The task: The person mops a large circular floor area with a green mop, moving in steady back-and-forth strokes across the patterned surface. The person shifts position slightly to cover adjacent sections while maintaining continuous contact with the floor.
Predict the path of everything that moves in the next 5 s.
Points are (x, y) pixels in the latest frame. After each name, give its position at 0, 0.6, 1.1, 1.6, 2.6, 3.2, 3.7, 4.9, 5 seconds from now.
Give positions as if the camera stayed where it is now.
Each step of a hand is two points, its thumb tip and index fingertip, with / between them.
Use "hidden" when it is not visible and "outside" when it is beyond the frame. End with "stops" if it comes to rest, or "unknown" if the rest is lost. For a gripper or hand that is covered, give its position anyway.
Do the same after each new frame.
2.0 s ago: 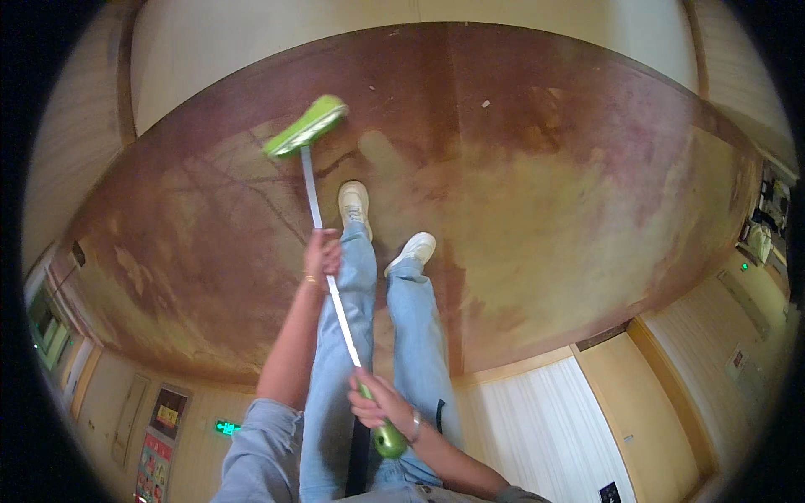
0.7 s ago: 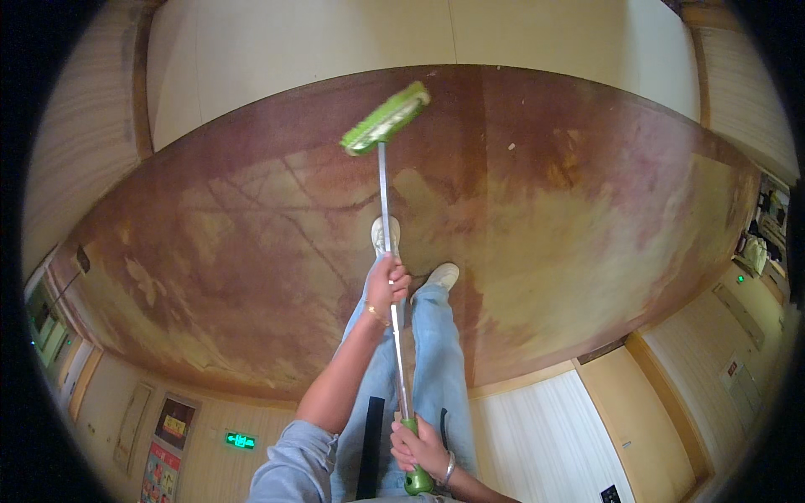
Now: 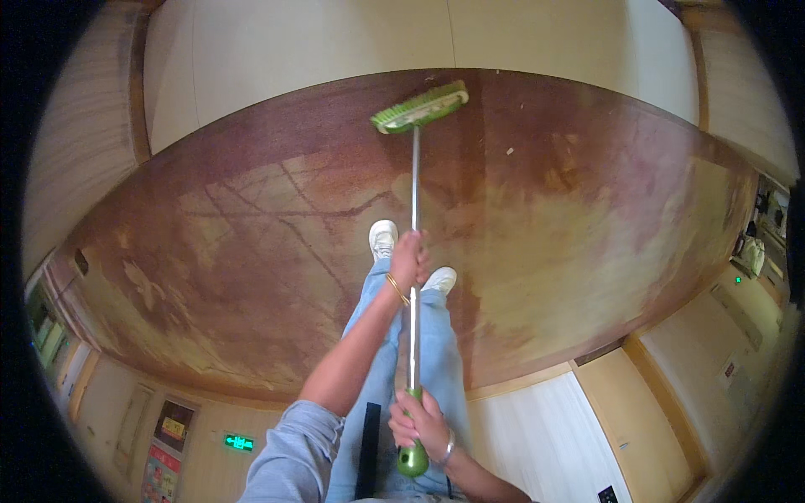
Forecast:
green broom with metal handle: (415, 239) (409, 222) (391, 234) (427, 257) (401, 285) (397, 297) (444, 292) (484, 308) (463, 310)
left hand: (410, 229)/(421, 233) (411, 191)/(408, 202) (394, 234)/(390, 246) (424, 273)/(422, 279) (394, 286)/(393, 292) (395, 302)/(394, 306) (435, 300)/(438, 301) (477, 306)/(477, 307) (452, 310)/(453, 313)
right hand: (396, 394)/(402, 403) (408, 344)/(410, 353) (406, 390)/(407, 396) (417, 420)/(419, 425) (419, 413)/(422, 419) (416, 428)/(418, 430) (437, 432)/(439, 435) (479, 429)/(481, 433) (476, 431)/(477, 434)

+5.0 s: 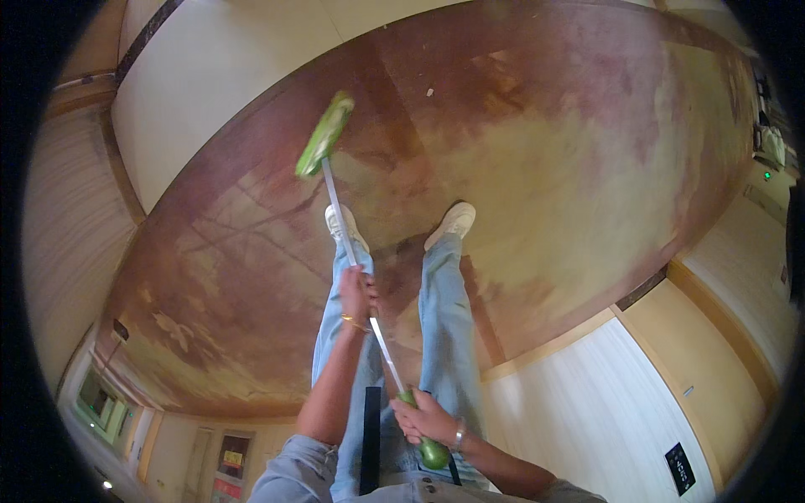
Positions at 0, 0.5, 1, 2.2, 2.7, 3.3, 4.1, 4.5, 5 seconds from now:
green broom with metal handle: (351, 258) (446, 233) (388, 269) (377, 281) (384, 286) (417, 256) (338, 287) (392, 260) (342, 282)
left hand: (357, 264)/(364, 267) (439, 223)/(439, 229) (384, 258)/(388, 265) (376, 275)/(381, 283) (383, 287)/(388, 291) (418, 247)/(418, 248) (343, 288)/(347, 297) (394, 266)/(396, 274) (349, 283)/(352, 293)
right hand: (392, 402)/(399, 406) (467, 365)/(472, 377) (438, 385)/(442, 390) (449, 397)/(452, 399) (456, 410)/(459, 413) (475, 397)/(472, 395) (404, 419)/(410, 423) (408, 415)/(409, 415) (388, 410)/(394, 414)

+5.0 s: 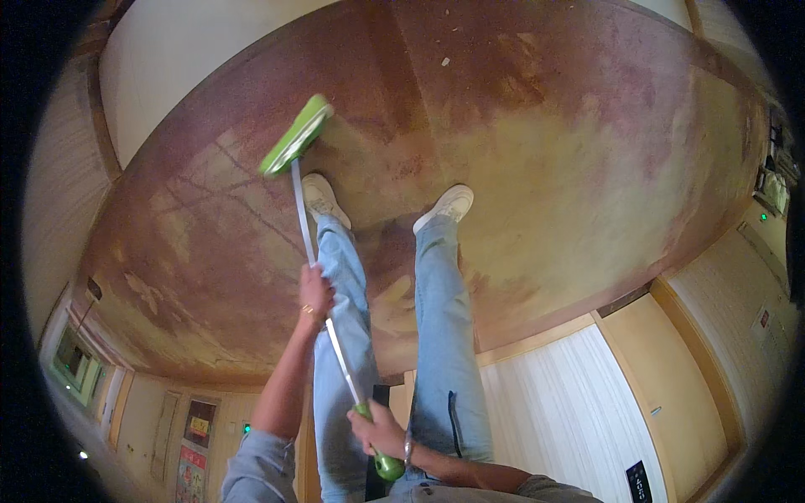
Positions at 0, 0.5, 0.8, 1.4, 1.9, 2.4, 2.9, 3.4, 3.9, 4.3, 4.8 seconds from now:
green broom with metal handle: (312, 262) (331, 262) (364, 248) (314, 269) (392, 259) (450, 237) (325, 291) (414, 260) (317, 282) (435, 251) (446, 245)
left hand: (321, 262)/(322, 274) (340, 271)/(342, 281) (370, 256)/(370, 263) (320, 273)/(324, 285) (393, 274)/(395, 282) (448, 241)/(445, 245) (324, 290)/(341, 303) (415, 252)/(421, 259) (326, 279)/(330, 289) (429, 249)/(430, 253) (428, 232)/(432, 238)
right hand: (352, 414)/(357, 418) (371, 427)/(375, 430) (380, 409)/(383, 413) (376, 420)/(381, 422) (433, 427)/(433, 426) (448, 405)/(452, 406) (377, 418)/(383, 421) (409, 409)/(415, 421) (363, 434)/(370, 441) (444, 420)/(452, 432) (483, 390)/(491, 402)

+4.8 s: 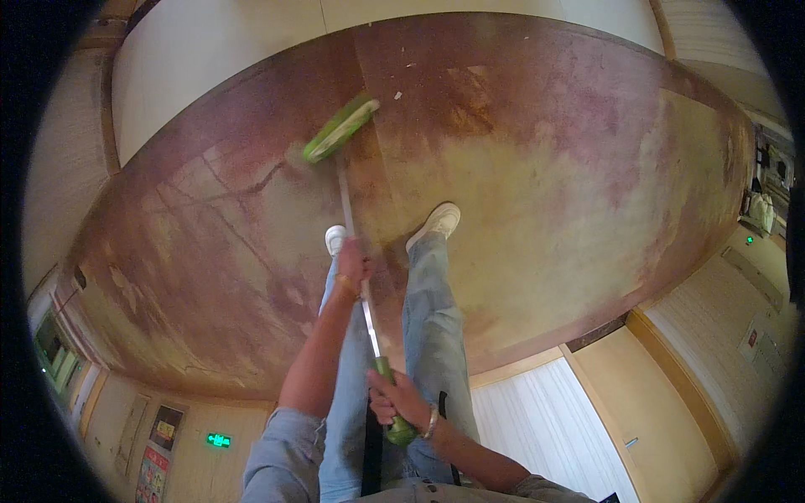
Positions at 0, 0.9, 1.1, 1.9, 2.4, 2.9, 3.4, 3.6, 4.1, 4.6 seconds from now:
green broom with metal handle: (352, 245) (411, 245) (389, 248) (441, 221) (279, 277) (281, 278) (371, 206) (434, 191) (360, 208) (389, 206)
left hand: (350, 240)/(354, 246) (404, 221)/(413, 233) (388, 240)/(396, 253) (438, 231)/(450, 240) (323, 316)/(315, 310) (350, 352)/(332, 335) (403, 321)/(401, 299) (453, 326)/(451, 301) (405, 339)/(431, 368) (421, 359)/(450, 386)
right hand: (367, 376)/(378, 392) (417, 368)/(426, 385) (405, 405)/(418, 419) (443, 392)/(448, 394) (340, 344)/(359, 347) (277, 273)/(294, 285) (366, 201)/(378, 197) (432, 187)/(440, 192) (366, 213)/(376, 215) (381, 222)/(391, 217)

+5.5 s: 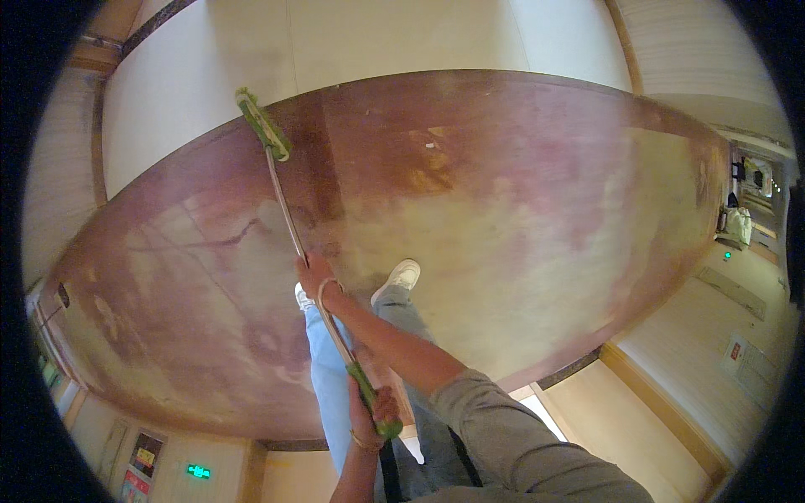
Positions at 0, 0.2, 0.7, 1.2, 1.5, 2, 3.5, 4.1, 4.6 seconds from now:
green broom with metal handle: (303, 258) (351, 235) (312, 238) (362, 235) (271, 216) (314, 217) (257, 235) (303, 235) (334, 252)
left hand: (347, 377)/(375, 401) (381, 346)/(409, 369) (370, 382)/(365, 364) (367, 400)/(360, 368) (295, 380)/(286, 351) (286, 380)/(282, 346) (273, 397)/(275, 390) (292, 394)/(289, 372) (307, 396)/(307, 373)
right hand: (300, 256)/(306, 259) (342, 231)/(346, 234) (314, 238)/(307, 244) (368, 235)/(351, 236) (279, 210)/(266, 216) (325, 215)/(309, 222) (265, 239)/(254, 254) (313, 244)/(300, 258) (346, 252)/(333, 263)

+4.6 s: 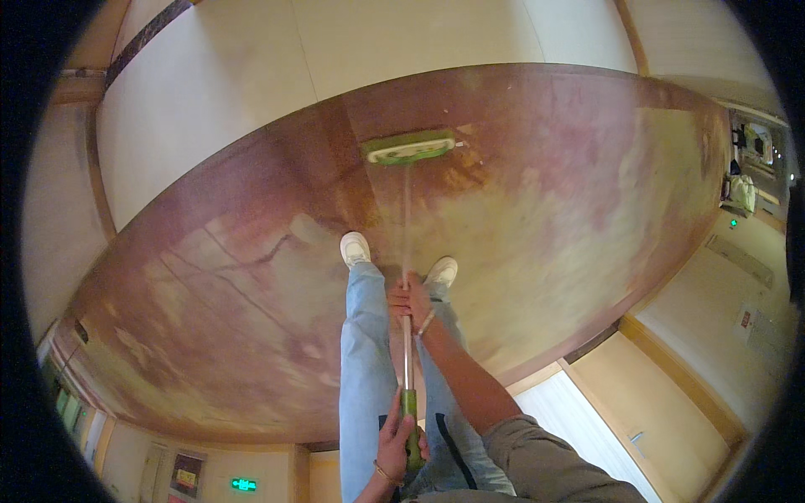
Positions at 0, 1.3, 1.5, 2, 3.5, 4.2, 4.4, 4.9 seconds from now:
green broom with metal handle: (406, 277) (403, 303) (467, 283) (452, 304) (503, 312) (539, 301) (506, 332) (542, 304)
left hand: (410, 420)/(399, 396) (449, 419)/(429, 401) (484, 409)/(468, 389) (508, 408)/(487, 395) (534, 396)/(518, 381) (585, 392)/(568, 382) (577, 404)/(572, 404) (591, 391)/(573, 382)
right hand: (410, 271)/(399, 284) (395, 288)/(393, 302) (464, 266)/(455, 282) (442, 293)/(441, 309) (492, 284)/(492, 298) (535, 295)/(534, 310) (505, 328)/(506, 343) (537, 296)/(535, 311)

